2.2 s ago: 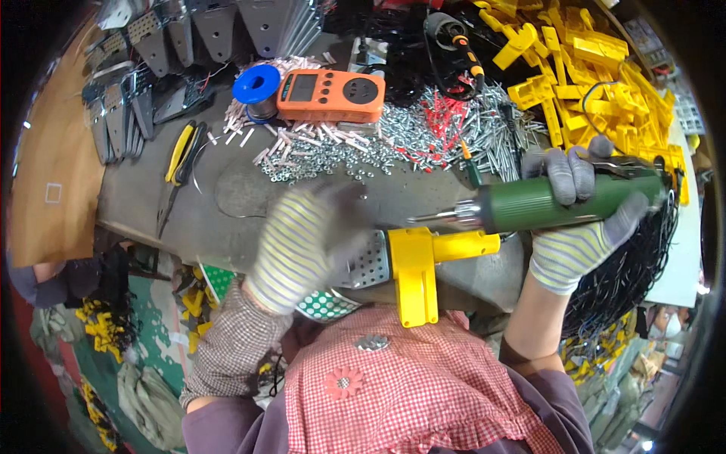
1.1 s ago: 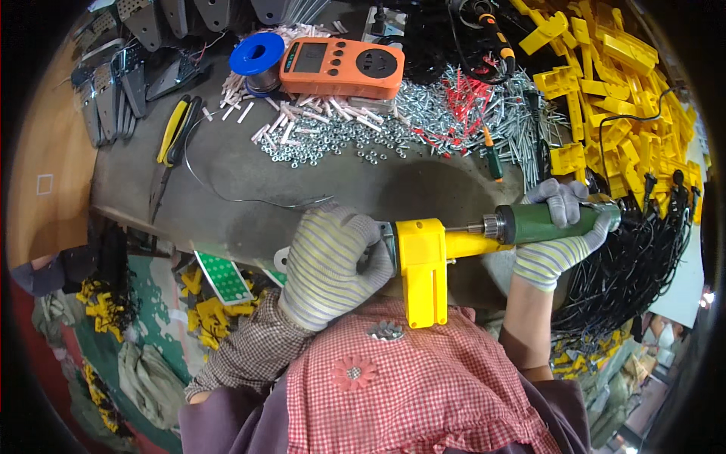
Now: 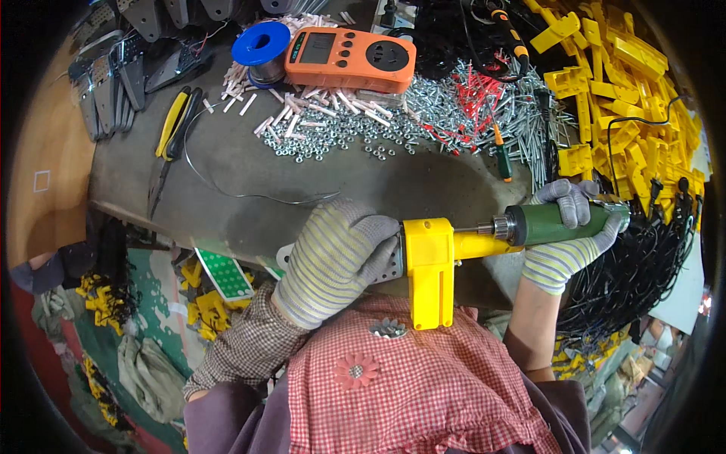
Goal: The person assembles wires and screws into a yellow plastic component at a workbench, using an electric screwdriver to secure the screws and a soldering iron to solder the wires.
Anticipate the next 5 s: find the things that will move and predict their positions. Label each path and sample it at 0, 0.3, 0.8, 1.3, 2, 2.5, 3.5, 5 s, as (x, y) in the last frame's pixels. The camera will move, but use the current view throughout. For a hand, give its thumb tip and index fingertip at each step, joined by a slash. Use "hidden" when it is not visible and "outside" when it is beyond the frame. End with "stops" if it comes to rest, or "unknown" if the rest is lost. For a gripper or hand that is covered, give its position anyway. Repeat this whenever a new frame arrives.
green electric screwdriver: (550, 224) (550, 229) (572, 258) (556, 267) (549, 262) (545, 263) (545, 263) (561, 189)
assembled yellow pipe welder with cord: (429, 249) (429, 251) (429, 252) (429, 252) (423, 249) (423, 249) (424, 247) (334, 205)
left hand: (384, 244)/(391, 224) (383, 242)/(393, 226) (293, 174)/(285, 165) (298, 168)/(286, 162) (376, 276)/(376, 270) (389, 278)/(382, 267) (385, 279)/(389, 264) (287, 243)/(282, 188)
right hand: (627, 217)/(598, 192) (631, 229)/(605, 205) (641, 272)/(627, 234) (625, 277)/(605, 244) (625, 266)/(600, 248) (622, 268)/(596, 251) (621, 272)/(594, 254) (561, 98)/(569, 75)

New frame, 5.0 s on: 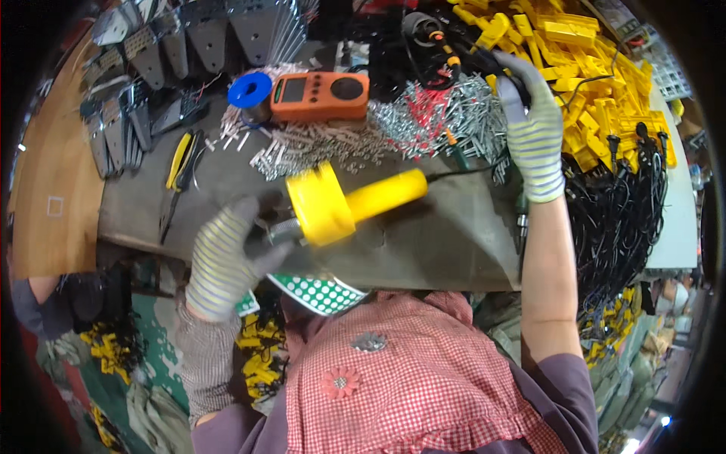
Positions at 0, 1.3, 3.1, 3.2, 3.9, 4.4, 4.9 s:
assembled yellow pipe welder with cord: (322, 207) (301, 192) (301, 192) (301, 192) (300, 190) (177, 297) hidden
sheet of green dot stickers: (321, 294) (321, 294) (305, 281) (310, 284) (328, 296) stops
left hand: (287, 242)/(280, 196) (292, 297)/(296, 289) (298, 294)/(293, 287) (298, 293)/(293, 288) (311, 222)/(271, 143) (218, 319)/(165, 300) (166, 142)/(161, 116)
right hand: (490, 87)/(493, 66) (307, 175)/(282, 157) (301, 277)/(299, 269) (301, 270)/(299, 263) (335, 172)/(322, 153) (241, 365)/(190, 347) (350, 346)/(319, 336)

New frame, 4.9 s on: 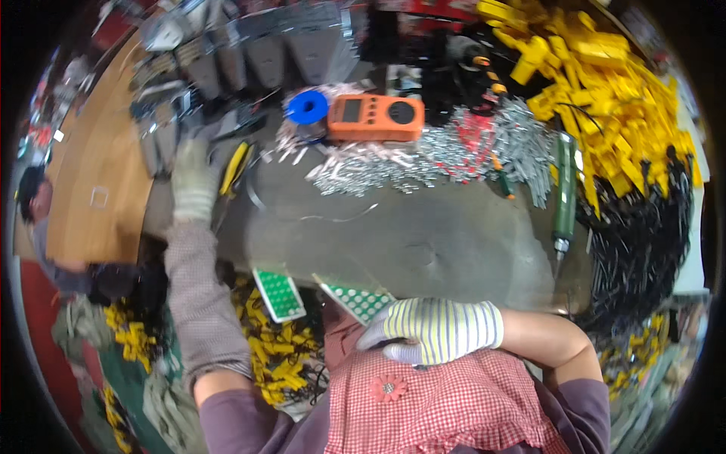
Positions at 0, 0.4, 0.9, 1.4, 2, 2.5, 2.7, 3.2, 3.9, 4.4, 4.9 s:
metal heating plate with wires: (236, 123) (228, 114) (405, 257) (405, 251) (404, 258) (415, 261) (413, 264) (445, 260) stops
black plastic spacer: hidden hidden hidden (485, 225) (430, 259) (439, 270) (441, 271) (444, 266) (448, 259) (448, 259) hidden
yellow plastic housing half: hidden hidden hidden hidden hidden (590, 161) (585, 149) (513, 241) (419, 201) (445, 214) (436, 203)
long silver screw: hidden hidden hidden hidden hidden hidden hidden hidden (538, 187) (502, 191) hidden
left hand: (218, 153)/(214, 128) (215, 120)/(211, 99) (379, 253)/(402, 222) (446, 256)/(453, 244) (419, 289)/(432, 220) (444, 284)/(459, 231) (445, 285)/(461, 231) (485, 273)/(507, 251) (408, 239)/(387, 208) (431, 246)/(417, 213) (389, 226)/(376, 197)
right hand: (391, 355)/(363, 344) (528, 173)/(522, 164) (497, 120)/(499, 105) (486, 252)/(493, 227) (450, 286)/(460, 220) (589, 185)/(600, 174) (592, 171)/(598, 154) (543, 241)/(543, 226) (547, 216)/(547, 203) (510, 189)/(516, 147) (486, 209)/(496, 194)

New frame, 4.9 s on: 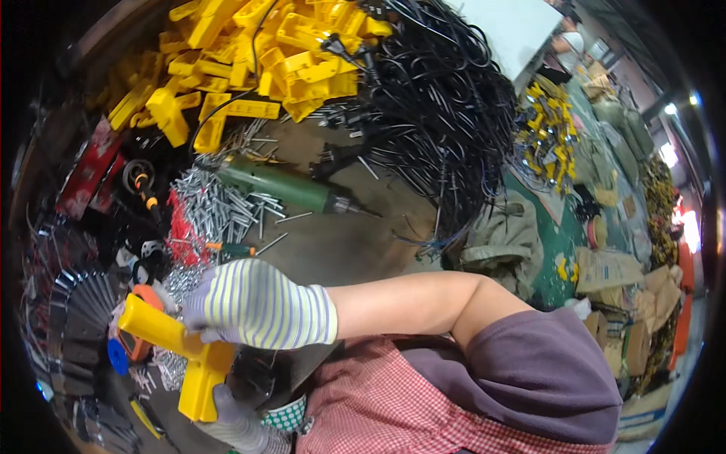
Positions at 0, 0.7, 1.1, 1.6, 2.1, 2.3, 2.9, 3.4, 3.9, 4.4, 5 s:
green electric screwdriver: (284, 188) (284, 188) (284, 188) (284, 188) (284, 188) (284, 188) (282, 177) (311, 226) (314, 237) stops
metal heating plate with wires: (235, 401) (235, 401) (235, 401) (245, 389) (244, 392) (239, 392) (239, 391) (241, 386) (236, 391) stops
yellow plastic housing half: (204, 354) (223, 354) (241, 353) (277, 328) (268, 337) (266, 339) stops
left hand: (217, 382)/(197, 368) (244, 386)/(211, 373) (232, 385)/(183, 345) (294, 372)/(228, 327) (292, 374)/(224, 330) (291, 371)/(211, 326) (289, 364)/(219, 311) (289, 365)/(224, 310) (243, 362)/(189, 333) (189, 356)/(187, 354) (252, 371)/(242, 373)
right hand: (210, 344)/(200, 329) (213, 375)/(195, 387) (269, 335)/(235, 336) (310, 320)/(276, 311) (295, 338)/(268, 320) (291, 340)/(270, 320) (306, 194)/(287, 155) (341, 146)/(287, 170) (352, 155)/(299, 182) (352, 154)/(300, 180) (349, 158)/(297, 187)

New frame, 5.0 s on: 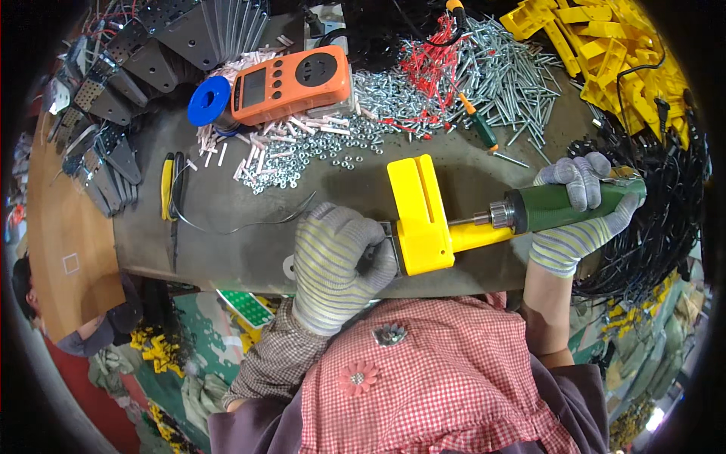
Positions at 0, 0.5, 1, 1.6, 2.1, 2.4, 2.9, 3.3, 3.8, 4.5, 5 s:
green electric screwdriver: (558, 204) (559, 205) (559, 207) (580, 244) (566, 245) (563, 243) (563, 242) (565, 246) (585, 82) (576, 90) (576, 90)
metal heating plate with wires: (352, 257) (353, 258) (351, 257) (348, 257) (348, 257) (352, 253) (351, 253) (347, 254) (343, 244) (346, 244) (347, 269)
yellow plastic housing half: (425, 233) (426, 232) (425, 232) (416, 232) (416, 232) (422, 231) (423, 231) (418, 234) (408, 233) (425, 231) (428, 250)
left hand: (385, 245)/(376, 240) (382, 249)/(381, 233) (382, 246)/(389, 233) (326, 170)/(320, 161) (368, 271)/(367, 269) (385, 278)/(380, 277) (391, 280)/(387, 268) (389, 278)/(394, 271) (372, 278)/(374, 272) (391, 278)/(393, 266) (367, 284)/(351, 216)
right hand: (644, 198)/(608, 168) (646, 197)/(610, 168) (644, 211)/(610, 175) (651, 251)/(630, 205) (644, 241)/(615, 212) (643, 240)/(614, 217) (643, 240)/(612, 217) (641, 249)/(611, 226) (582, 102)/(606, 68) (677, 233)/(687, 225) (570, 76)/(567, 45)

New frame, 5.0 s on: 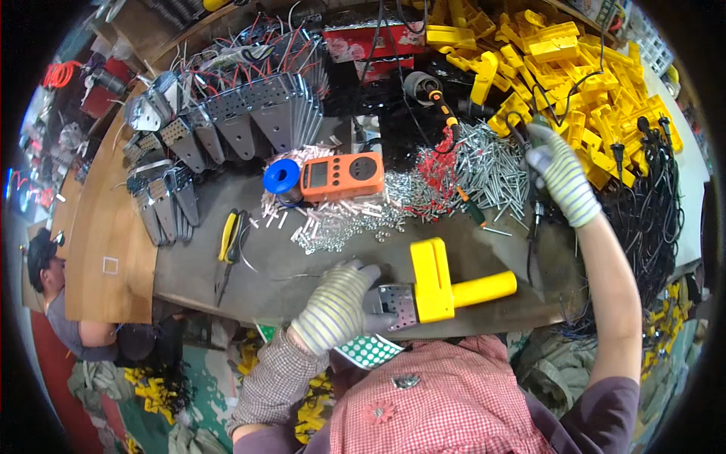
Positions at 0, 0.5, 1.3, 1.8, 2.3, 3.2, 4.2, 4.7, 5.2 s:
metal heating plate with wires: (374, 309) (362, 298) stops
black plastic spacer: (414, 304) (391, 297) (399, 296) (399, 296) (399, 296) (399, 296) (399, 296) (399, 296) hidden
yellow plastic housing half: (434, 295) (418, 296) stops
black power cord: (533, 187) (521, 225) (509, 193) (504, 207) (501, 211) (503, 214) (499, 208) (507, 215) (507, 214)
small white insulating sleeve: hidden hidden hidden hidden hidden (417, 274) (442, 292) (455, 302) hidden
left hand: (388, 322)/(379, 271) (380, 334)/(382, 286) (295, 230)/(298, 213) (310, 259)/(316, 248) (331, 256)/(336, 247) (406, 278)/(406, 265) (326, 241)/(327, 231) (388, 262)/(390, 253) (421, 283)/(427, 269)
right hand: (531, 156)/(530, 132) (542, 263)/(535, 251) (472, 238)/(471, 231) (449, 263)/(447, 257) (441, 276)/(438, 271) (444, 295)/(442, 287) (454, 278)/(454, 268) (449, 277)/(446, 272) (449, 282)/(446, 270)

